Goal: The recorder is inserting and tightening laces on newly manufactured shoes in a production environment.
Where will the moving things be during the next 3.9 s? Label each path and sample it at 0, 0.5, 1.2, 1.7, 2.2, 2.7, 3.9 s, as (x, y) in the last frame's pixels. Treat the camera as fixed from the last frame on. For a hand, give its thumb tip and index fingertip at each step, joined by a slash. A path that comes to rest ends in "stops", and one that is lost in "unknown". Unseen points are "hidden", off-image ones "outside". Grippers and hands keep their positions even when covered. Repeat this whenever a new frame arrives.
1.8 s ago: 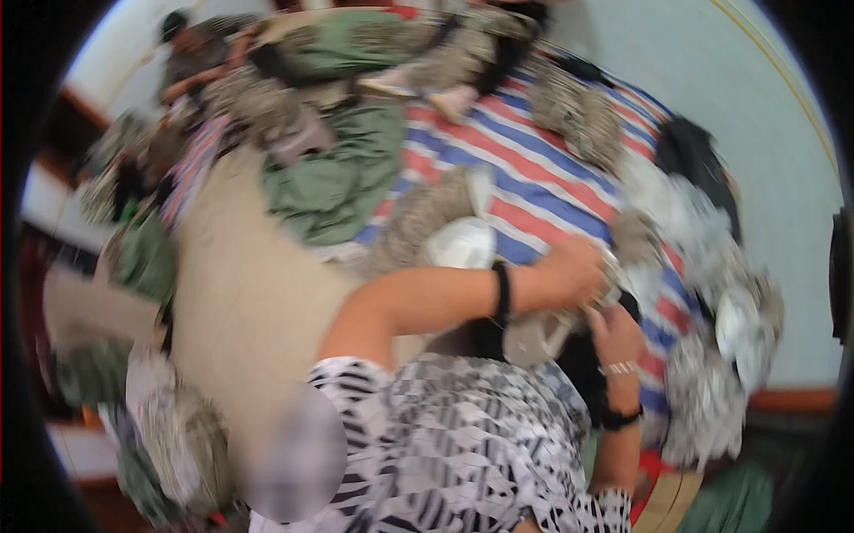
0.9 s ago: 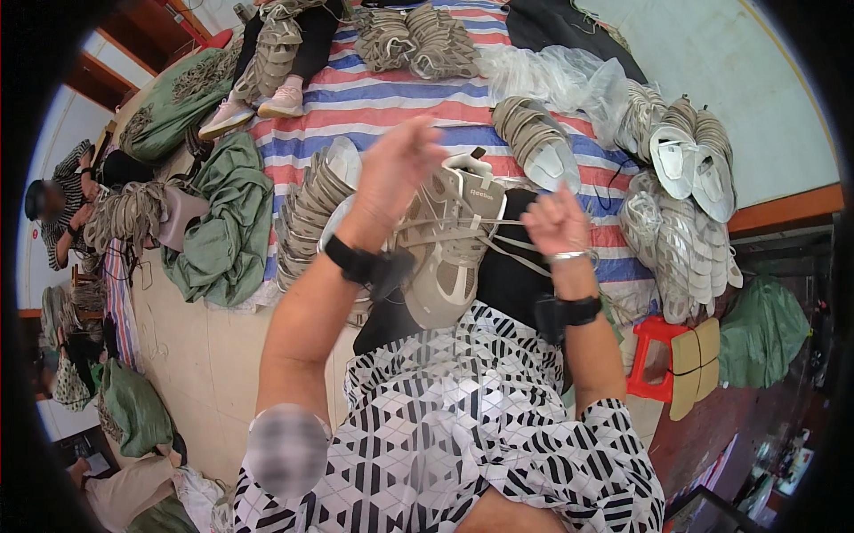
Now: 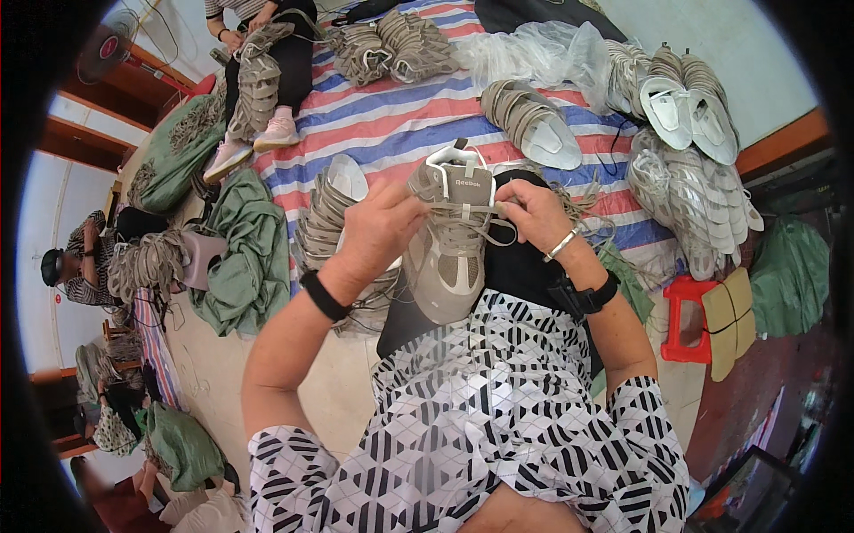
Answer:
left hand: (420, 216)/(422, 210) (431, 216)/(427, 188) (394, 183)/(401, 181) (289, 146)/(293, 135) (326, 221)/(329, 214) (420, 198)/(427, 193) (432, 206)/(429, 223)
right hand: (502, 210)/(502, 206) (574, 195)/(567, 193) (511, 217)/(510, 211) (510, 220)/(508, 211) (573, 237)/(570, 240) (513, 210)/(511, 205) (501, 212)/(500, 209)

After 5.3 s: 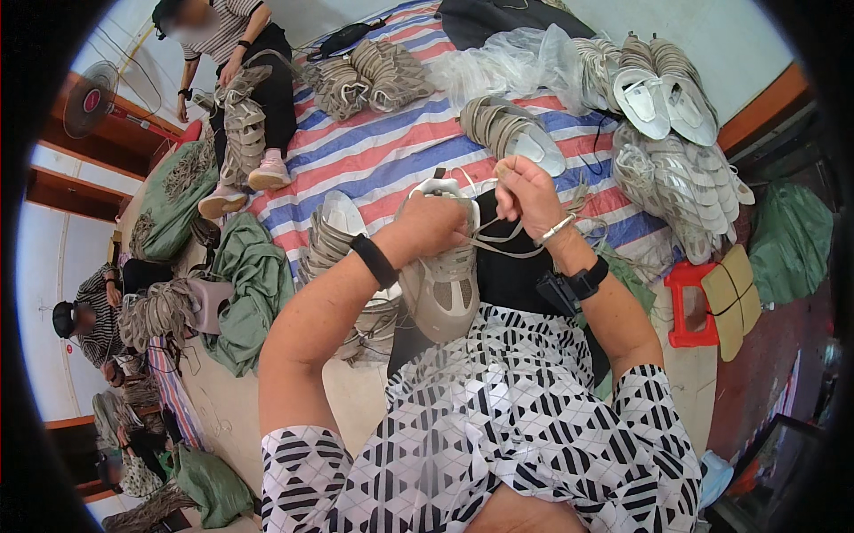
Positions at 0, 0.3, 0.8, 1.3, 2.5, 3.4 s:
beige shoelace: (474, 243) (459, 255) (496, 237) (450, 247) (479, 224) (444, 242)
left hand: (461, 242)/(454, 236) (465, 251)/(459, 245) (480, 236)/(466, 234) (412, 241)/(417, 228) (416, 243)/(401, 238) (271, 191)/(284, 185)
right hand: (500, 171)/(495, 179) (474, 209)/(478, 202) (773, 88)/(750, 40) (498, 197)/(501, 193) (688, 149)/(692, 156) (738, 198)/(735, 201)

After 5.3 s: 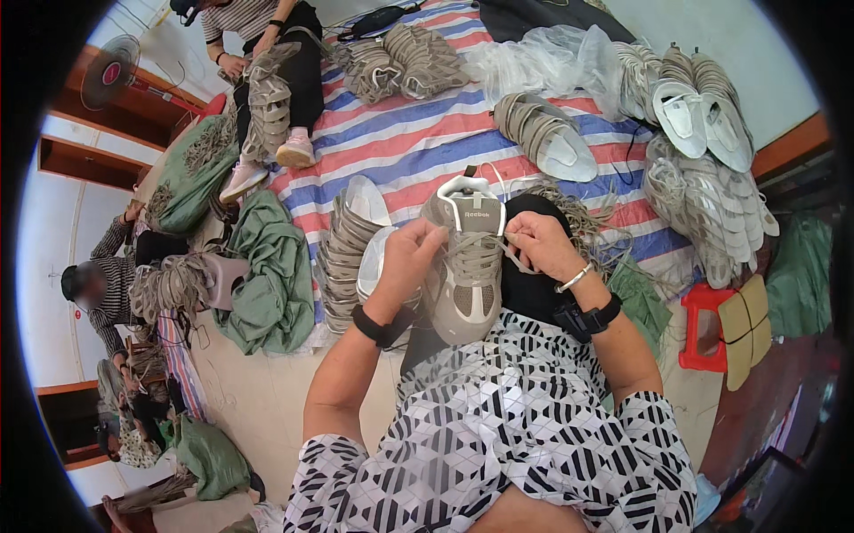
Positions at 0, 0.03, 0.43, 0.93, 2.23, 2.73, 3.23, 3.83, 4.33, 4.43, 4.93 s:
beige sneaker upper: (463, 260) (464, 259) (477, 262) (478, 273) (475, 290) (466, 265) stops
beige shoelace: (474, 251) (474, 249) (485, 251) (483, 258) (491, 265) (480, 243) stops
left hand: (443, 233)/(442, 242) (444, 231)/(442, 241) (459, 231)/(448, 226) (447, 245)/(450, 229) (486, 194)/(499, 204) (376, 180)/(397, 176) (320, 188)/(334, 180) (441, 232)/(442, 238) (430, 218)/(438, 209) (432, 226)/(443, 228) (440, 213)/(448, 217)
right hand: (511, 236)/(510, 240) (512, 236)/(511, 239) (516, 235)/(510, 223) (505, 236)/(502, 231) (510, 177)/(500, 179) (595, 188)/(590, 187) (527, 237)/(529, 242) (517, 230)/(518, 232) (521, 231)/(515, 224) stops

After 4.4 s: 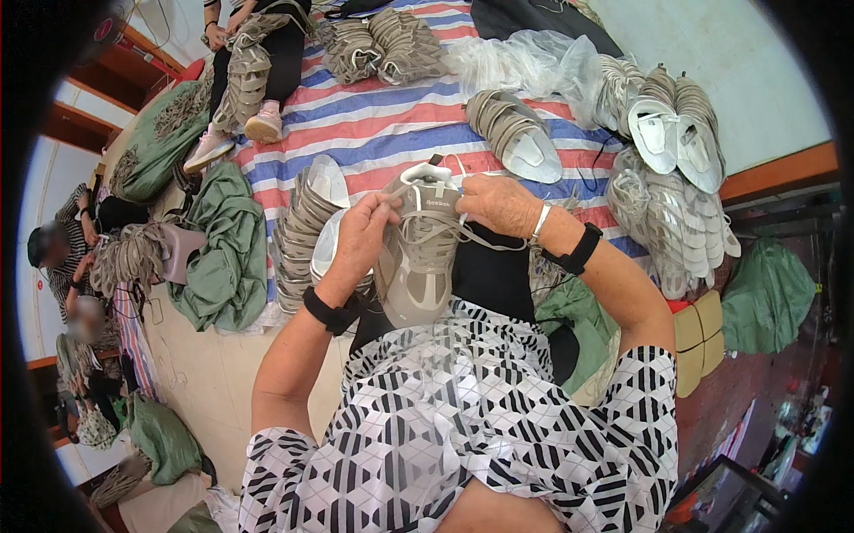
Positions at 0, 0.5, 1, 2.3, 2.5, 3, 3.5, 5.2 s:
beige sneaker upper: (418, 247) (423, 248) (424, 247) (419, 249) (421, 249) (423, 247) (422, 244) (362, 238)
beige shoelace: (434, 229) (437, 231) (445, 228) (432, 236) (435, 238) (435, 230) (438, 230) (348, 227)
beige sneaker upper: (531, 152) (531, 152) (531, 152) (531, 152) (531, 152) (531, 152) (531, 152) (560, 229)
left hand: (388, 203)/(399, 207) (397, 191)/(405, 196) (409, 201)/(410, 210) (413, 206)/(411, 218) (420, 202)/(408, 205) (418, 202)/(409, 219) (407, 211)/(407, 227) (304, 210)/(321, 200)
right hand: (474, 215)/(473, 210) (469, 215)/(468, 212) (501, 123)/(498, 128) (441, 198)/(438, 190) (432, 208)/(423, 199) (440, 204)/(442, 200) (512, 195)/(518, 196) (494, 171)/(484, 146)

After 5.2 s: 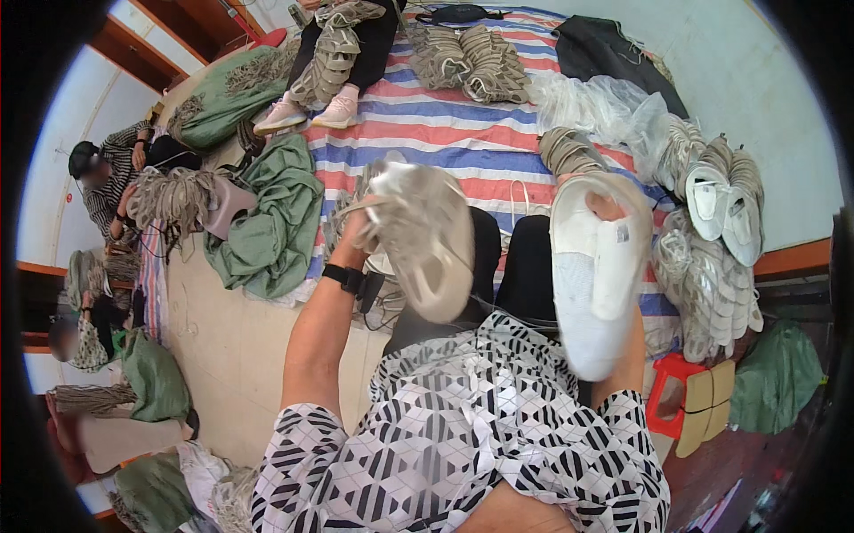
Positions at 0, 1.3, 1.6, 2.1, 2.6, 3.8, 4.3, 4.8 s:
beige sneaker upper: (420, 240) (394, 249) stops
beige sneaker upper: (599, 270) (489, 269) (488, 266) (491, 261) (507, 251) (509, 243) (480, 255) (480, 255)
beige shoelace: hidden hidden hidden hidden (606, 311) (584, 253) (517, 288) (512, 270)
left hand: (372, 200)/(389, 194) (512, 252)/(511, 208) (516, 252)/(512, 208) (512, 250)/(515, 210) (518, 244)/(511, 201) (511, 248)/(525, 235) (383, 285)/(382, 295) (519, 278)/(514, 281)
right hand: (563, 204)/(557, 178) (543, 237)/(538, 229) (723, 384)/(678, 408) (654, 467)/(613, 483) (605, 315)/(614, 310) (547, 229)/(538, 220) (686, 266)/(684, 265) (511, 266)/(493, 269)

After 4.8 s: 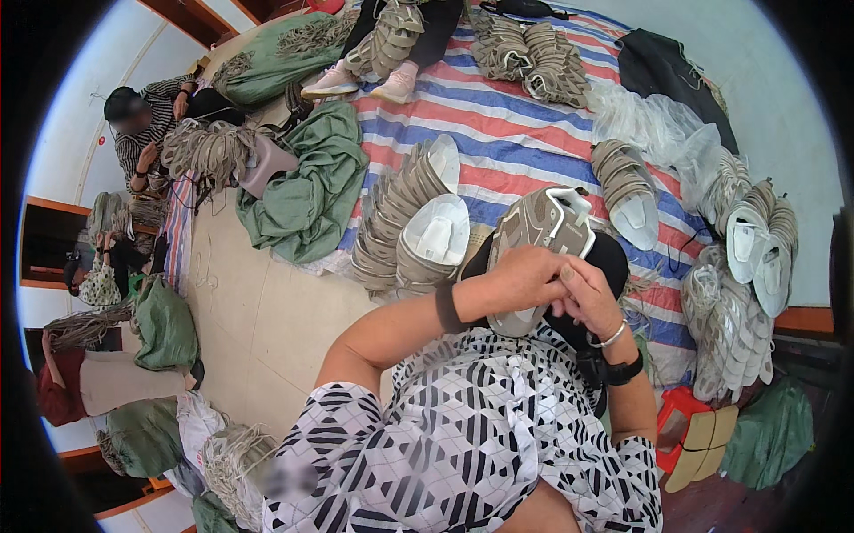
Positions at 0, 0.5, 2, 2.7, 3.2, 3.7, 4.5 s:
beige sneaker upper: (536, 253) (541, 254) (540, 271) (541, 271) (534, 273) (534, 273) (534, 262)
beige shoelace: (563, 277) (549, 295) (587, 297) (555, 292) (552, 291) (552, 291) (547, 284)
left hand: (568, 287)/(562, 289) (551, 296)/(537, 297) (563, 238)/(573, 213) (537, 280)/(555, 242) (535, 279)/(551, 241) (536, 280)/(551, 241) (535, 273)/(549, 233)
right hand: (564, 274)/(545, 272) (559, 298)/(555, 297) (605, 258)/(592, 256) (565, 299)/(566, 295) (565, 295)/(566, 290) (565, 295)/(566, 291) (555, 286)/(555, 287)

